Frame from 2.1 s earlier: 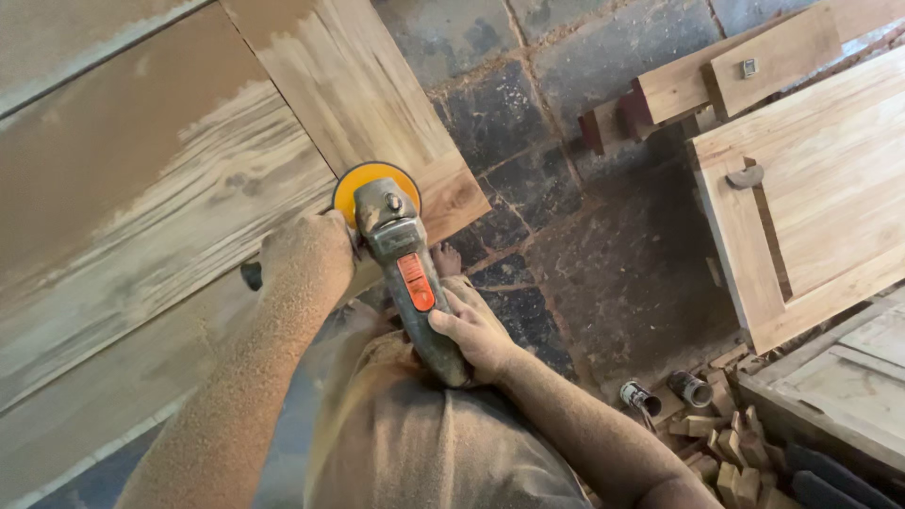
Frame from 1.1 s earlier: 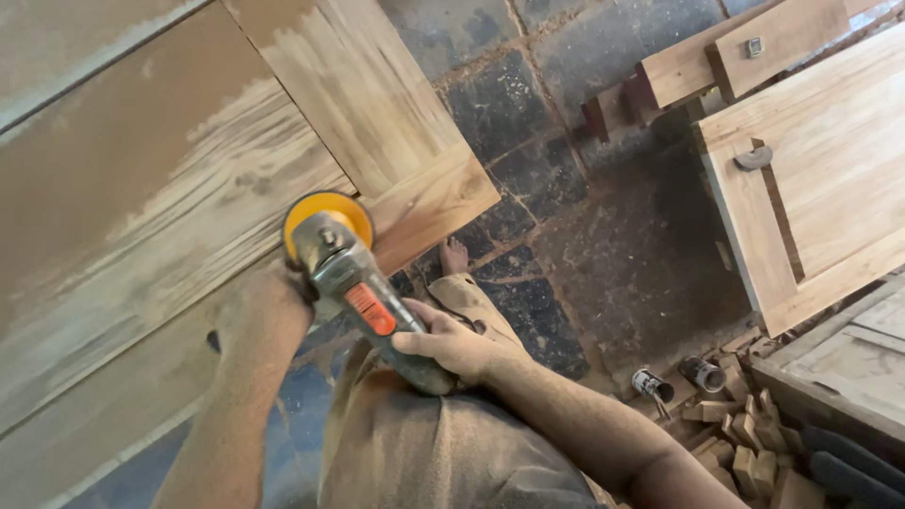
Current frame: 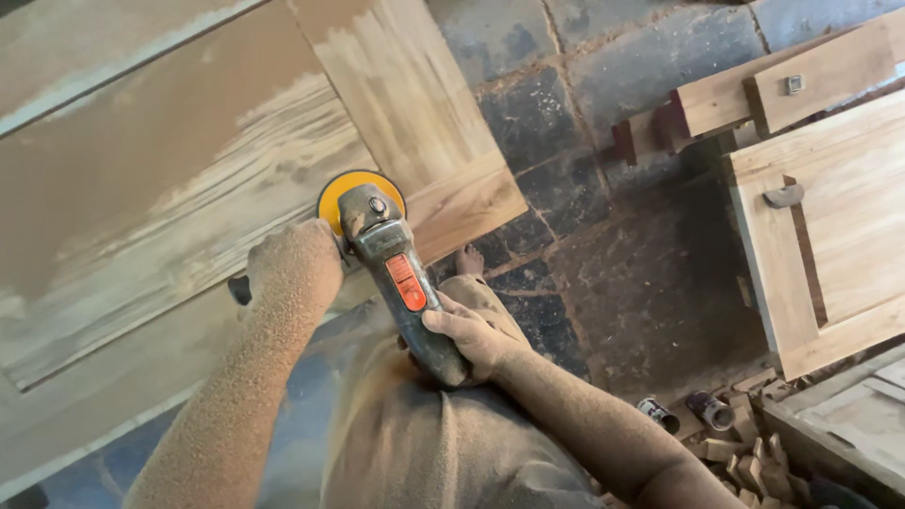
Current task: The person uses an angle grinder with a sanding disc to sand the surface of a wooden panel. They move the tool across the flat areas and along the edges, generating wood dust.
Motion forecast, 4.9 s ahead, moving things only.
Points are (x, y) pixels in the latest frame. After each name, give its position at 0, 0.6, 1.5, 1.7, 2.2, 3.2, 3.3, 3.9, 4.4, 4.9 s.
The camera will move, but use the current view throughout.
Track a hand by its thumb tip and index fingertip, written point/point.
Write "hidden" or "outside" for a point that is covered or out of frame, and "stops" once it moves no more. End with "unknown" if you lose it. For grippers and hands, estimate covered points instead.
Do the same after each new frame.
angle grinder with yellow sanding disc: (392, 257) (400, 268) (298, 294) (242, 304) (302, 293) (282, 295) (305, 288) (319, 288) (307, 295) (396, 266)
left hand: (323, 247)/(319, 248) (349, 251)/(343, 250) (247, 270)/(244, 269) (200, 288)/(191, 292) (252, 262)/(248, 261) (234, 267)/(222, 264) (257, 257)/(248, 256) (275, 261)/(260, 262) (257, 282)/(245, 285) (341, 270)/(329, 264)
right hand: (429, 315)/(402, 302) (427, 336)/(416, 302) (290, 350)/(293, 306) (240, 362)/(258, 305) (281, 351)/(292, 295) (267, 353)/(274, 305) (289, 345)/(296, 298) (308, 346)/(308, 297) (305, 356)/(297, 306) (409, 323)/(388, 277)

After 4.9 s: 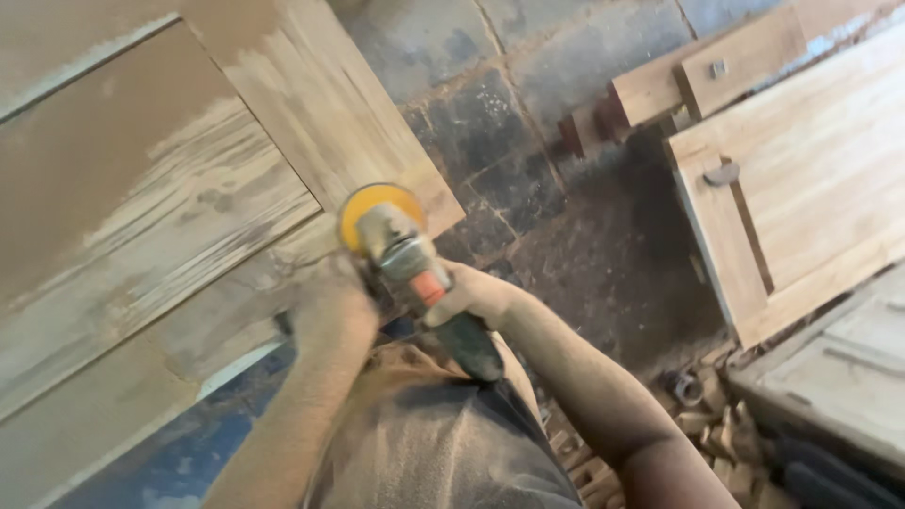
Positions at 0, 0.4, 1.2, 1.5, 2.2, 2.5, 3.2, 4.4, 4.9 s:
angle grinder with yellow sanding disc: (412, 269) (415, 262) (215, 399) (175, 427) (101, 474) (139, 443) (179, 418) (119, 488) (217, 402)
left hand: (357, 273)/(342, 268) (377, 298)/(348, 265) (191, 447)/(153, 440) (158, 478)/(119, 471) outside (119, 502)/(87, 502) (154, 476)/(129, 476) outside (202, 455)/(174, 449)
right hand: (431, 323)/(402, 280) (436, 306)/(405, 281) (248, 432)/(239, 400) (211, 458)/(199, 428) (121, 505)/(126, 480) (173, 467)/(179, 438) (218, 445)/(221, 414) outside/(148, 455) (243, 444)/(234, 404)

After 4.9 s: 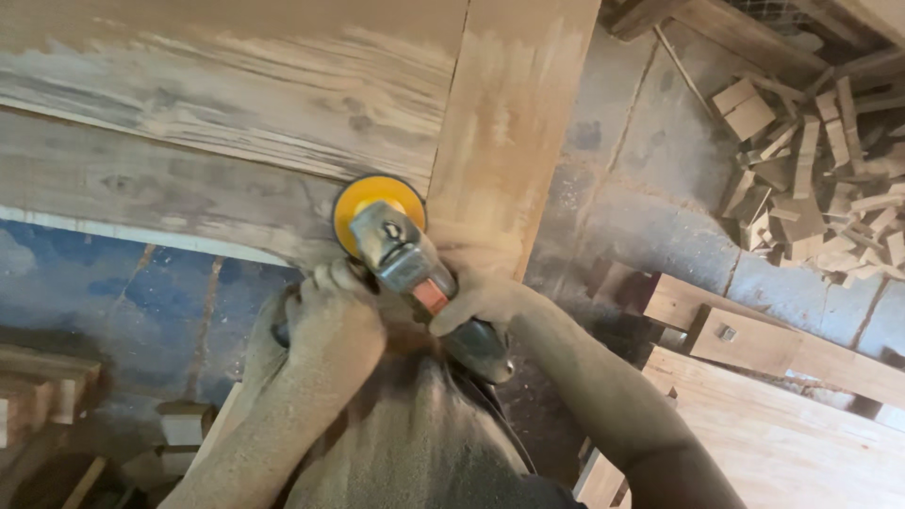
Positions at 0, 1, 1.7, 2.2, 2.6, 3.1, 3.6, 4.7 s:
angle grinder with yellow sanding disc: (413, 274) (525, 281) (521, 268) (521, 274) (451, 235) (557, 280) (513, 277) (432, 229)
left hand: (356, 300)/(336, 274) (470, 288)/(464, 269) (493, 229)/(476, 220) (497, 230)/(478, 224) (418, 215)/(398, 203) (532, 244)/(540, 221) (489, 234)/(498, 213) (377, 230)/(372, 196)
right hand: (433, 331)/(409, 283) (536, 339)/(501, 289) (511, 315)/(504, 271) (514, 324)/(507, 271) (461, 299)/(447, 244) (540, 319)/(531, 278) (495, 316)/(499, 269) (433, 289)/(422, 239)

